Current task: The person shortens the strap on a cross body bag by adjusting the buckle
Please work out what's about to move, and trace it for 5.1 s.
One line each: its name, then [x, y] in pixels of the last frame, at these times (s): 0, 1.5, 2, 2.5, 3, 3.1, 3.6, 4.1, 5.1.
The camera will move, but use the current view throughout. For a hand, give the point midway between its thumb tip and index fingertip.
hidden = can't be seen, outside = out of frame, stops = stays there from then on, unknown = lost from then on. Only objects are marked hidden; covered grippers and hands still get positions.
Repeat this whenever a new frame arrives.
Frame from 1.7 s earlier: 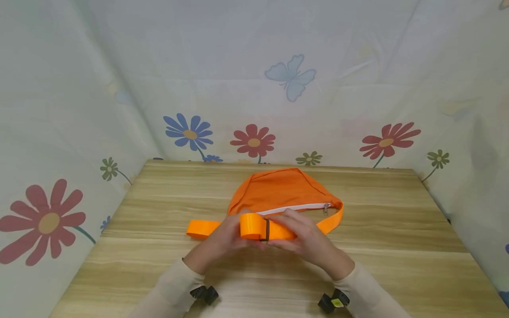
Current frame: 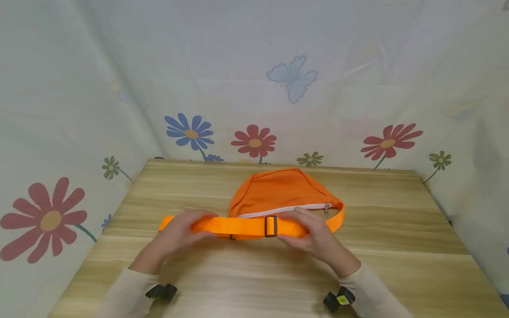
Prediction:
left hand: [212, 224] [264, 224] [262, 224] [259, 222] [262, 224] [262, 224] [256, 221] [261, 226] [253, 221]

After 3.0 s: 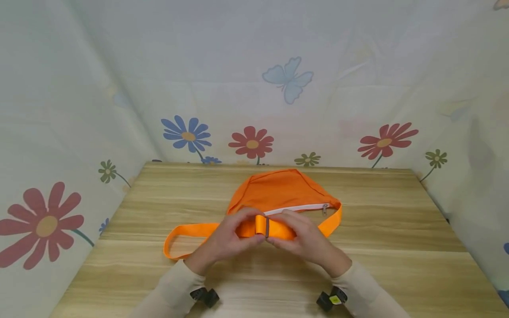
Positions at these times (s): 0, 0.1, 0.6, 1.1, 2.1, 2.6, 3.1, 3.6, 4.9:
left hand: [260, 226] [260, 225] [254, 222] [259, 227] [252, 223] [256, 227] [257, 227] [258, 228] [219, 228]

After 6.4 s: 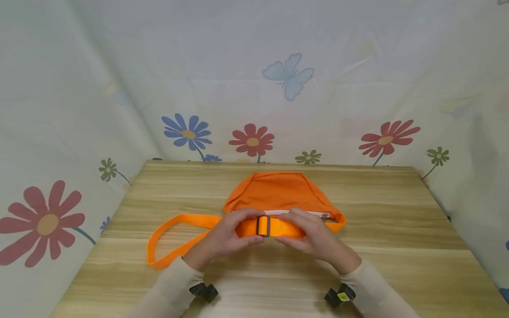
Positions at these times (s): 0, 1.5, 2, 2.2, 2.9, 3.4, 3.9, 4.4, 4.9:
left hand: [259, 226] [258, 223] [250, 218] [252, 219] [255, 218] [259, 223] [251, 217] [252, 220] [257, 223]

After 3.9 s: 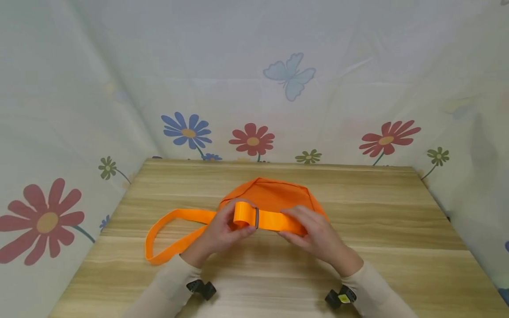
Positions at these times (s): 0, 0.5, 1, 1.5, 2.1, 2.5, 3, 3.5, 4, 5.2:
left hand: [251, 217] [252, 219] [257, 223] [260, 223] [258, 230] [246, 225] [219, 221] [209, 221] [256, 226] [259, 220]
right hand: [273, 222] [272, 221] [265, 226] [262, 228] [266, 229] [269, 226] [271, 226] [271, 225] [271, 226] [277, 222]

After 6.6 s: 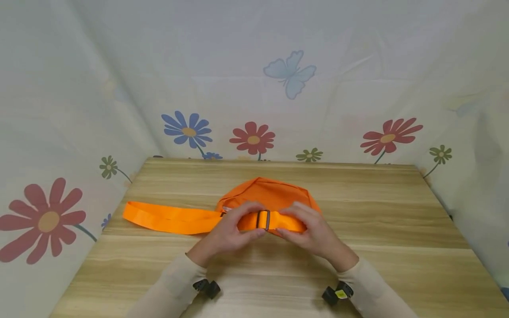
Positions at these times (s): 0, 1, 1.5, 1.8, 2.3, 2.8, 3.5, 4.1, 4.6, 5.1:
left hand: [261, 219] [263, 220] [256, 215] [263, 219] [259, 217] [260, 223] [260, 226] [246, 223] [244, 221] [258, 219]

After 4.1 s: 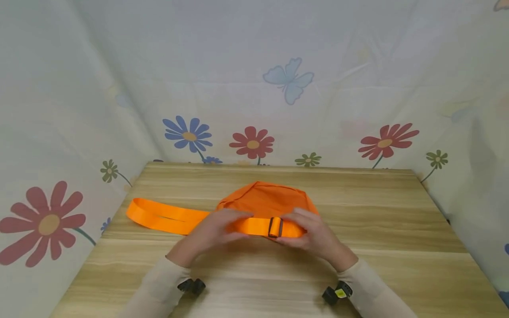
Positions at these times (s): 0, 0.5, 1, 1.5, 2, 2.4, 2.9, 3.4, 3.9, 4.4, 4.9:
left hand: [246, 226] [243, 224] [257, 222] [255, 222] [244, 219] [248, 218] [240, 217] [230, 215] [218, 214] [205, 214] [203, 215]
right hand: [273, 230] [276, 226] [277, 223] [279, 223] [298, 219] [297, 219] [305, 218] [317, 216] [331, 212] [345, 207] [353, 205]

